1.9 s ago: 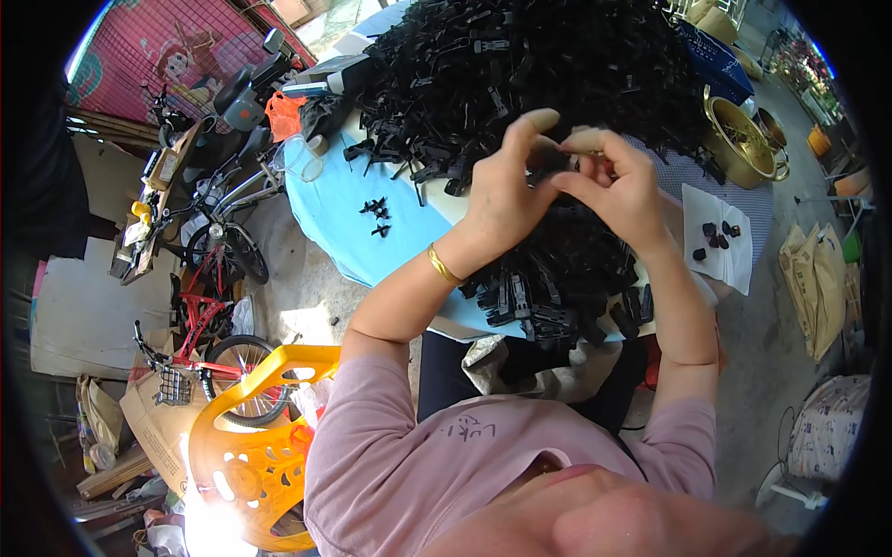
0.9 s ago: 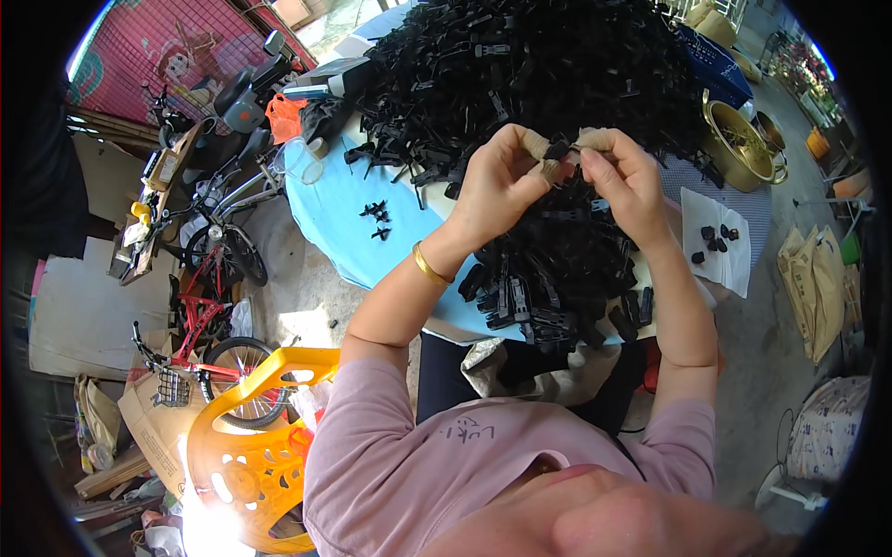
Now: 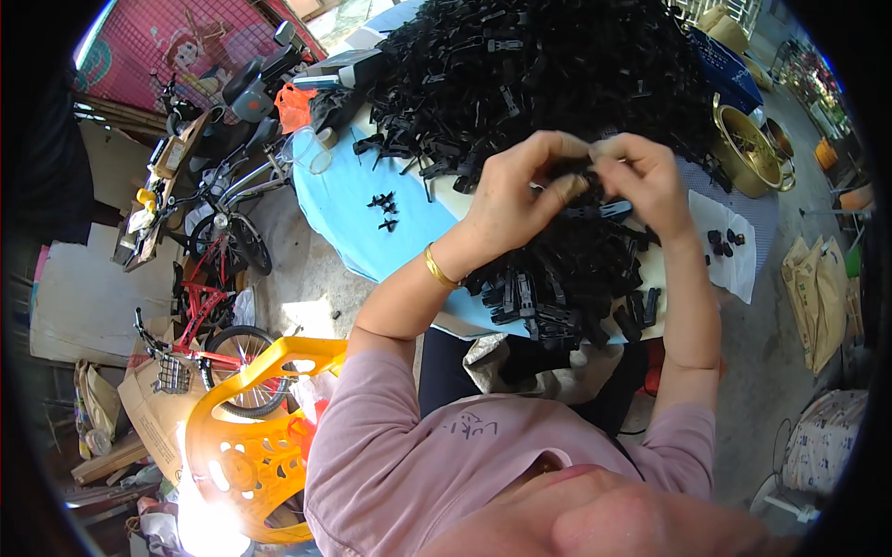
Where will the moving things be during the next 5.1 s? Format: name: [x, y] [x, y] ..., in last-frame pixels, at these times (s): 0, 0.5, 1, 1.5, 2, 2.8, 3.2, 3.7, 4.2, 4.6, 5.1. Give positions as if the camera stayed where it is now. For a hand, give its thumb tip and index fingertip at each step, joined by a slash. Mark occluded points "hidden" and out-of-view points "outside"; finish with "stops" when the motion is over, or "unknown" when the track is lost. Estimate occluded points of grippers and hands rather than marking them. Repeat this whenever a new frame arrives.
thin metal pick tool: [594, 163] [597, 145] [599, 135] [597, 155] [576, 154] [582, 157] [618, 154] [605, 155] [591, 157] [569, 158] [573, 164]
black plastic clip: hidden [484, 130] [537, 114] [566, 169] [558, 140] [561, 139] [586, 164] [598, 170] [570, 166] [553, 152] [548, 169]
left hand: [577, 187]/[576, 151] [496, 134]/[494, 118] [521, 120]/[523, 120] [568, 175]/[581, 128] [565, 161]/[568, 121] [564, 163]/[560, 122] [574, 197]/[570, 109] [527, 241]/[588, 149] [568, 188]/[563, 176] [567, 167]/[561, 139] [568, 174]/[565, 151]
right hand: [605, 155]/[597, 159] [605, 141]/[598, 146] [594, 137]/[589, 125] [581, 162]/[574, 145] [591, 152]/[576, 147] [589, 155]/[577, 152] [593, 164]/[592, 142] [625, 161]/[599, 146] [585, 174]/[577, 154] [582, 163]/[576, 162] [581, 167]/[575, 172]

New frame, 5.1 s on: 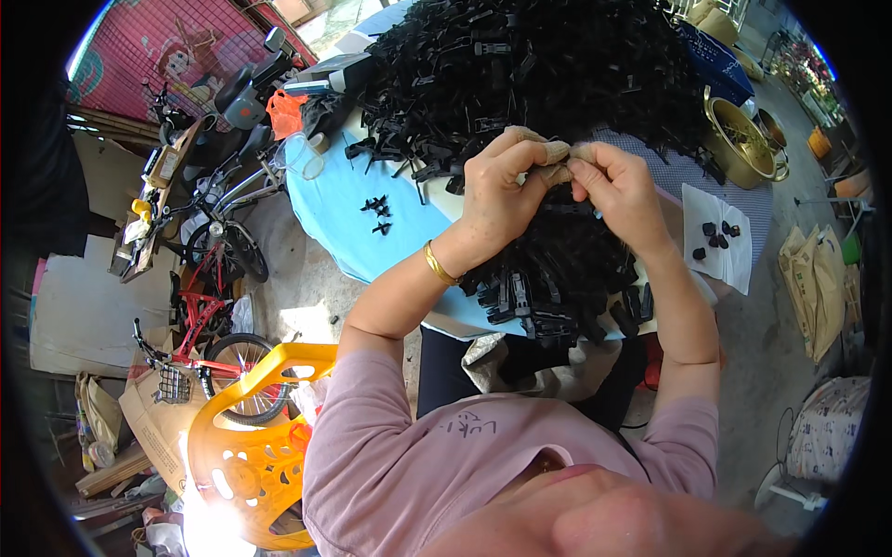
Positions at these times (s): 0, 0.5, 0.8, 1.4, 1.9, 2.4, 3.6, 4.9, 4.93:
thin metal pick tool: [566, 162] [600, 132] [591, 137] [588, 144] [594, 130] [592, 135] [564, 151] stops
black plastic clip: hidden hidden hidden hidden hidden [517, 127] [554, 140] [560, 146] [560, 145]
left hand: [561, 171]/[558, 149] [484, 179]/[495, 153] [455, 162]/[467, 136] [474, 119]/[483, 76] [529, 146]/[548, 102] [523, 154]/[515, 90] [558, 158]/[549, 131] [568, 165]/[556, 136] [567, 165]/[555, 136]
right hand: [573, 164]/[568, 169] [611, 131]/[600, 137] [598, 138]/[590, 141] [576, 149]/[574, 134] [590, 133]/[588, 139] [589, 140]/[586, 143] [575, 153]/[565, 152] [578, 156]/[574, 163] [578, 156]/[573, 162]

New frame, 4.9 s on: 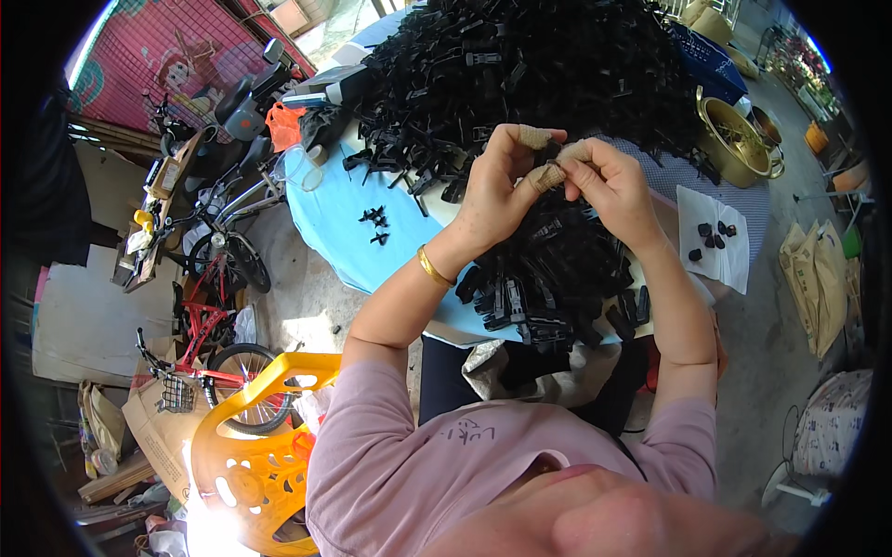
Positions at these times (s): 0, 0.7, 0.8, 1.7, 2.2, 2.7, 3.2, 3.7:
thin metal pick tool: [556, 162] [566, 164] [572, 165] [554, 161] [557, 162] [582, 141] [573, 138] [581, 166]
black plastic clip: [548, 152] [515, 133] [523, 137] [540, 154] [533, 168] hidden hidden hidden
black plastic clip: hidden hidden hidden hidden hidden hidden [499, 120] [553, 166]
left hand: [555, 171]/[542, 143] [506, 129]/[519, 115] [515, 134]/[529, 119] [555, 171]/[548, 138] [550, 173]/[552, 153] [526, 180]/[539, 150] [486, 143]/[492, 130] [535, 179]/[552, 153]
right hand: [565, 161]/[561, 168] [559, 175]/[568, 160] [561, 174]/[570, 160] [562, 161]/[552, 162] [562, 164]/[555, 169] [591, 136]/[580, 141] [574, 144]/[566, 134] [561, 170]/[555, 168]

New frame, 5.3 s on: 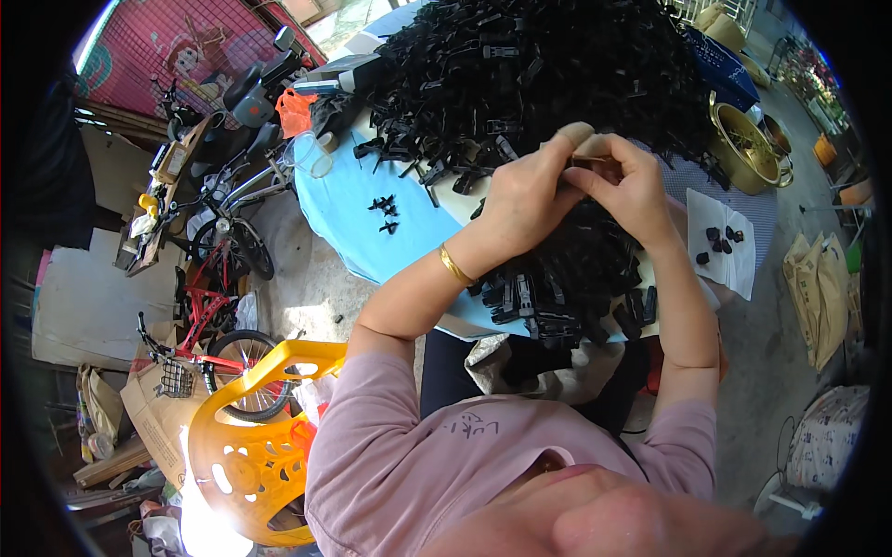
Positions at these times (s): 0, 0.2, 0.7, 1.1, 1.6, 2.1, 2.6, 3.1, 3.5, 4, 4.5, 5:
thin metal pick tool: [591, 159] [619, 159] [605, 171] [590, 161] [573, 163] [576, 168] [585, 145] [586, 163] [592, 157] [571, 158] [569, 161] [592, 159]
black plastic clip: [569, 167] [581, 173] [566, 188] [565, 164] [554, 158] [552, 165] hidden hidden hidden hidden hidden hidden
black plastic clip: hidden hidden hidden hidden hidden hidden [513, 154] [554, 155] [568, 158] [558, 148] [548, 162] [561, 169]
left hand: [577, 187]/[579, 125] [561, 211]/[570, 123] [548, 200]/[572, 175] [567, 183]/[562, 165] [566, 172]/[565, 143] [564, 182]/[565, 148] [499, 152]/[519, 137] [549, 165]/[561, 148] [574, 190]/[575, 132] [568, 173]/[567, 132] [566, 172]/[561, 148] [573, 186]/[569, 115]
right hand: [577, 177]/[578, 154] [594, 173]/[595, 155] [587, 188]/[586, 172] [580, 170]/[581, 156] [582, 165]/[581, 168] [584, 166]/[583, 172] [591, 143]/[586, 147] [577, 171]/[574, 154] [576, 166]/[579, 145] [581, 156]/[570, 156] [574, 163]/[564, 166] [579, 168]/[580, 151]

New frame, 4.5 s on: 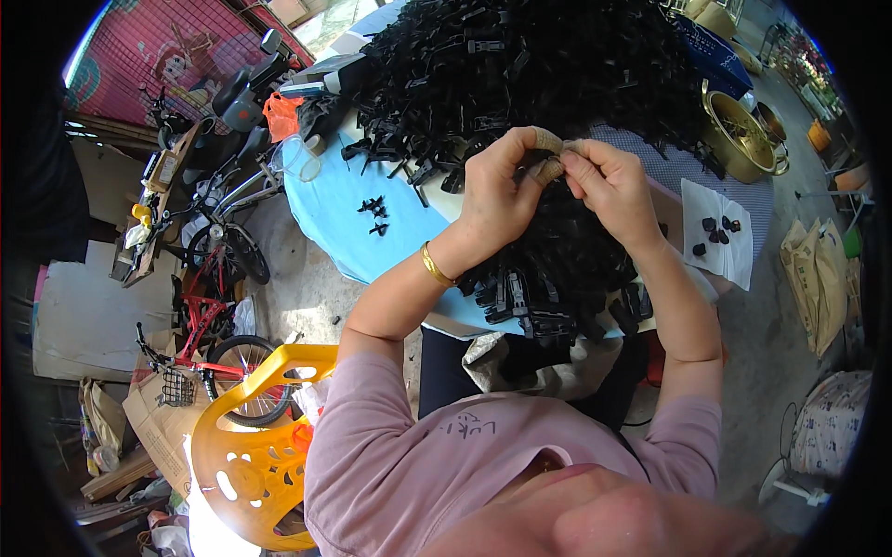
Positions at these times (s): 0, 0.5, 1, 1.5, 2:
thin metal pick tool: [560, 156] [583, 152] [593, 163] [565, 157] [565, 158]
black plastic clip: [538, 157] [552, 165] [568, 181] [553, 148] [534, 169]
left hand: [557, 167]/[551, 143] [564, 181]/[558, 108] [563, 199]/[562, 177] [556, 165]/[543, 138] [556, 169]/[551, 152]
right hand: [565, 158]/[555, 161] [571, 163]/[571, 145] [579, 175]/[567, 160] [581, 154]/[573, 156] [569, 160]/[562, 168]

